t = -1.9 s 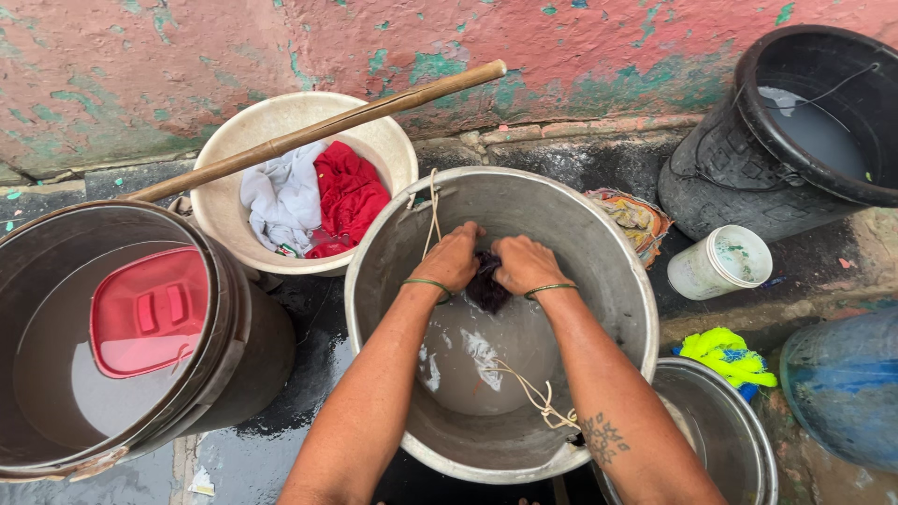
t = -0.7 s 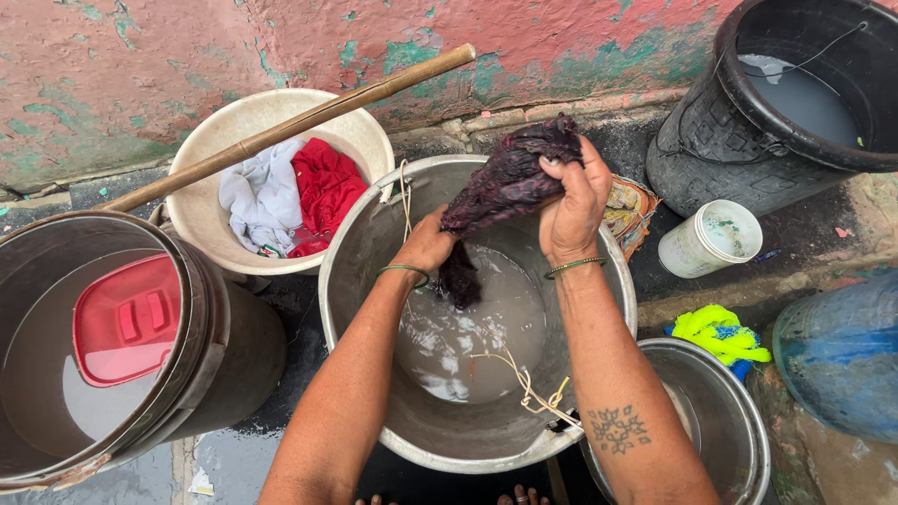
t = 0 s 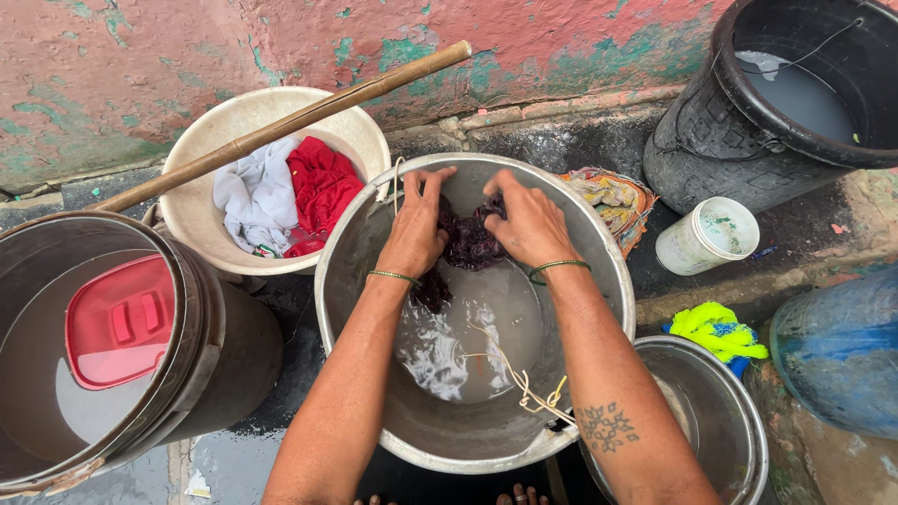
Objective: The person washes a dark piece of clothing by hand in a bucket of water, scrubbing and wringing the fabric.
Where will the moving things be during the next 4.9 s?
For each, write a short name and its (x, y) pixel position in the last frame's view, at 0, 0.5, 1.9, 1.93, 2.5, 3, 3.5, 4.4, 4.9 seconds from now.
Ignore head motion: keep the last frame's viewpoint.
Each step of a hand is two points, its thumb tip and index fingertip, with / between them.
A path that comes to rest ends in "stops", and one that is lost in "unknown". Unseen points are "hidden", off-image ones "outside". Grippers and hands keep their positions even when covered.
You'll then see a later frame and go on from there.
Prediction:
dark purple patterned garment: (464, 240) (445, 253) (452, 235) (453, 235) (458, 241) (450, 250) (463, 239) (436, 236) (470, 250)
left hand: (434, 238)/(450, 168) (442, 229)/(464, 176) (456, 224)/(444, 157) (456, 223)/(444, 156) (468, 244)/(466, 170) (463, 235)/(459, 143) (465, 240)/(484, 182) (416, 207)/(407, 158) (444, 211)/(453, 178)
right hand: (489, 222)/(497, 191) (476, 258)/(481, 211) (462, 245)/(463, 205) (460, 249)/(458, 205) (461, 288)/(448, 237) (452, 278)/(439, 228) (467, 256)/(455, 202) (445, 299)/(427, 247) (507, 250)/(497, 217)

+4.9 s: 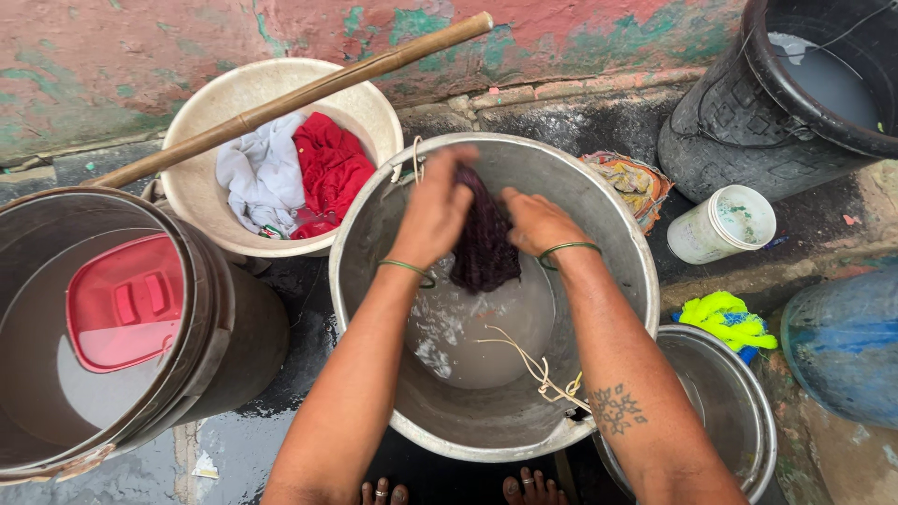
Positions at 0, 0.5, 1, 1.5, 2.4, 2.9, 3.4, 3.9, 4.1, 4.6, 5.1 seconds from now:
dark purple patterned garment: (481, 236) (463, 287) (484, 272) (487, 225) (492, 191) (476, 227) (487, 228) (458, 216) (471, 211) (487, 208) (487, 201)
left hand: (457, 195)/(467, 160) (479, 332)/(485, 328) (491, 247)/(497, 238) (471, 189)/(480, 170) (490, 188)/(487, 148) (445, 186)/(456, 164) (449, 193)/(444, 199) (435, 178)/(458, 184) (443, 170)/(458, 184) (452, 161)/(459, 200) (458, 158)/(459, 186)
right hand: (517, 236)/(508, 202) (501, 229)/(502, 193) (502, 208)/(512, 183) (505, 186)/(506, 186) (497, 193)/(463, 225) (487, 211)/(484, 212) (488, 191)/(496, 187) (452, 184)/(476, 185) (472, 170)/(490, 174) (503, 160)/(513, 162) (500, 163)/(506, 165)

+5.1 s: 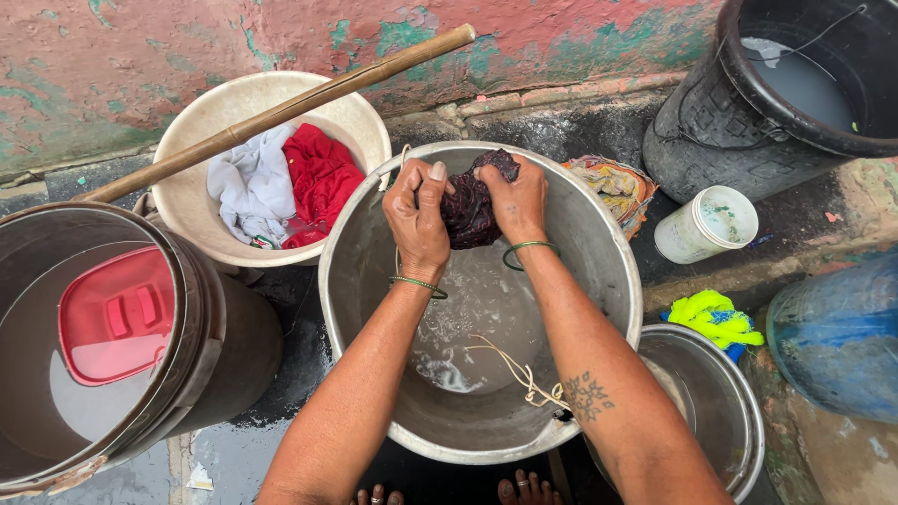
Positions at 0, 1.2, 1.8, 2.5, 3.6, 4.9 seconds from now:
dark purple patterned garment: (470, 206) (441, 231) (468, 206) (517, 182) (441, 208) (497, 197)
left hand: (437, 165)/(441, 193) (420, 149)/(428, 186) (433, 153)/(455, 149) (505, 249)/(497, 183) (415, 182)/(434, 177) (452, 172)/(456, 184)
right hand: (484, 168)/(490, 170) (461, 218)/(450, 188) (466, 196)/(477, 152) (542, 144)/(538, 121) (407, 209)/(444, 193) (525, 124)/(531, 123)

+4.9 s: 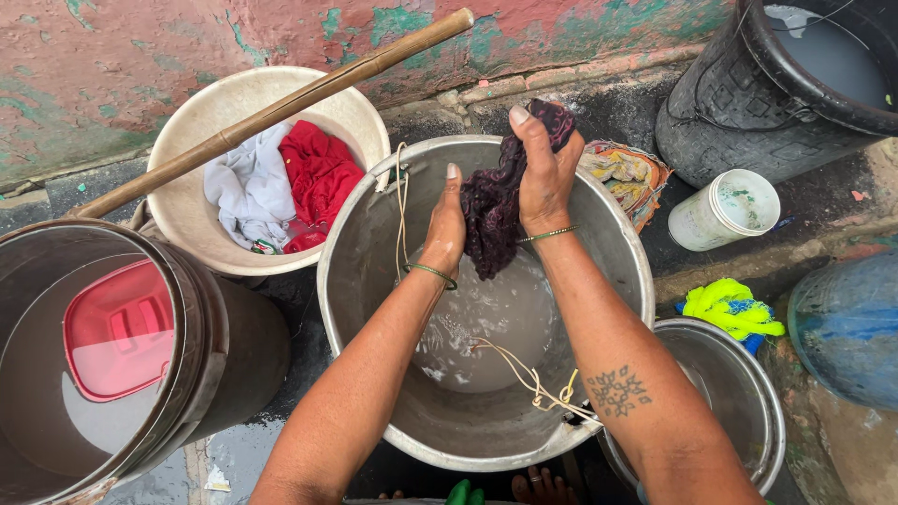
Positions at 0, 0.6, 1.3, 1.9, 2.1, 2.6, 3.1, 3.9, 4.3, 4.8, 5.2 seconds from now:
dark purple patterned garment: (500, 194) (509, 186) (486, 188) (473, 178) (453, 174) (428, 184) (431, 176) (433, 190) (451, 178) (467, 172) (474, 184)
left hand: (452, 169)/(458, 178) (437, 183)/(502, 199) (439, 169)/(465, 174) (404, 143)/(424, 174) (391, 139)/(403, 171) (376, 129)/(402, 162) (324, 134)/(373, 130) (384, 145)/(398, 124) (335, 149)/(370, 96) (477, 170)/(450, 127) (435, 158)/(417, 100)
right hand: (527, 117)/(533, 115) (562, 117)/(561, 111) (510, 132)/(506, 141) (525, 116)/(526, 116) (488, 131)/(497, 118) (407, 226)/(423, 143) (448, 154)/(447, 150) (414, 236)/(427, 133) (441, 196)/(445, 138) (485, 123)/(472, 117) (526, 97)/(519, 113)

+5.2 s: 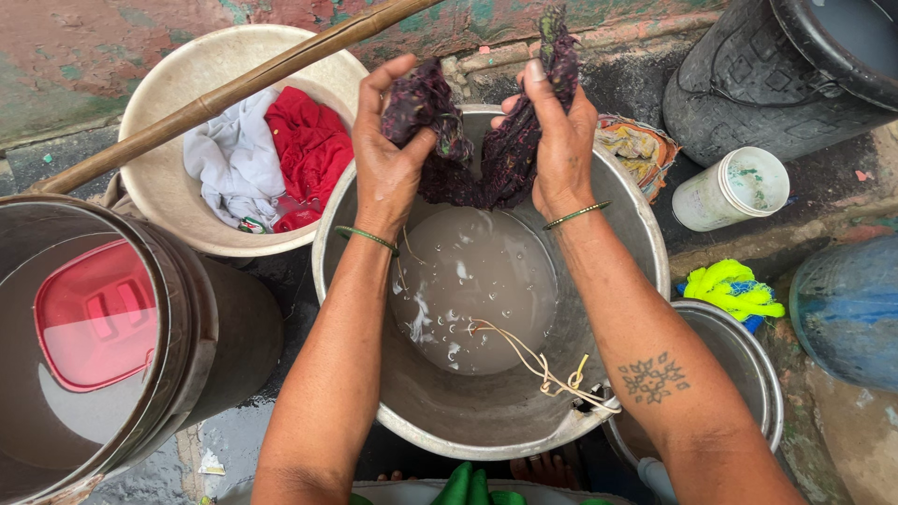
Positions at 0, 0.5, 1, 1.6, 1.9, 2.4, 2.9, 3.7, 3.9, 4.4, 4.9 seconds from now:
dark purple patterned garment: (477, 161) (462, 155) (477, 174) (388, 190) (406, 195) (403, 157) (410, 162) (439, 189) (449, 203) (436, 182) (458, 145)
left hand: (434, 132)/(415, 65) (469, 129)/(451, 91) (522, 195)/(498, 110) (320, 107)/(368, 116) (385, 116)/(379, 108) (401, 102)/(364, 98) (360, 101)/(326, 74) (412, 114)/(324, 33) (426, 119)/(369, 60) (379, 109)/(360, 92) (443, 161)/(422, 130)
right hand: (538, 64)/(527, 82) (475, 115)/(457, 96) (593, 75)/(502, 45) (425, 188)/(383, 208) (403, 272)/(383, 200) (411, 249)/(429, 179) (403, 223)/(427, 132) (477, 172)/(379, 175) (477, 174)/(371, 178) (455, 251)/(441, 219) (485, 171)/(496, 142)

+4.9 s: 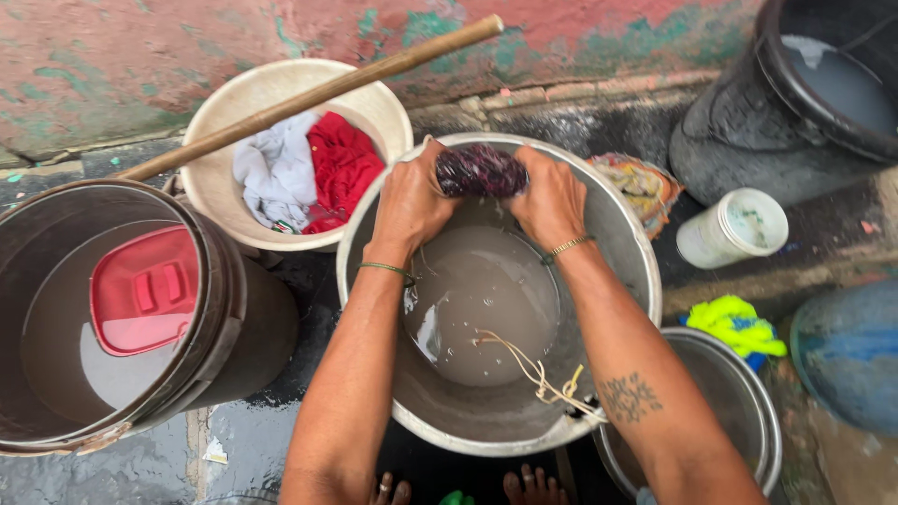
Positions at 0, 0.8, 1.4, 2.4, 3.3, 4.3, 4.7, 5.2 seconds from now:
dark purple patterned garment: (480, 173) (482, 199) (476, 186) (477, 170) (439, 222) (441, 218) (443, 218) (442, 201)
left hand: (466, 185)/(449, 157) (482, 232)/(480, 243) (474, 220)/(472, 227) (437, 160)/(435, 172) (461, 186)/(427, 166) (447, 188)/(428, 176) (449, 184)/(430, 173) (459, 176)/(433, 181)
right hand: (501, 198)/(513, 173) (510, 194)/(513, 174) (500, 185)/(513, 163) (467, 206)/(475, 166) (409, 256)/(420, 255) (419, 260)/(443, 255) (424, 250)/(443, 237) (450, 251)/(443, 179)

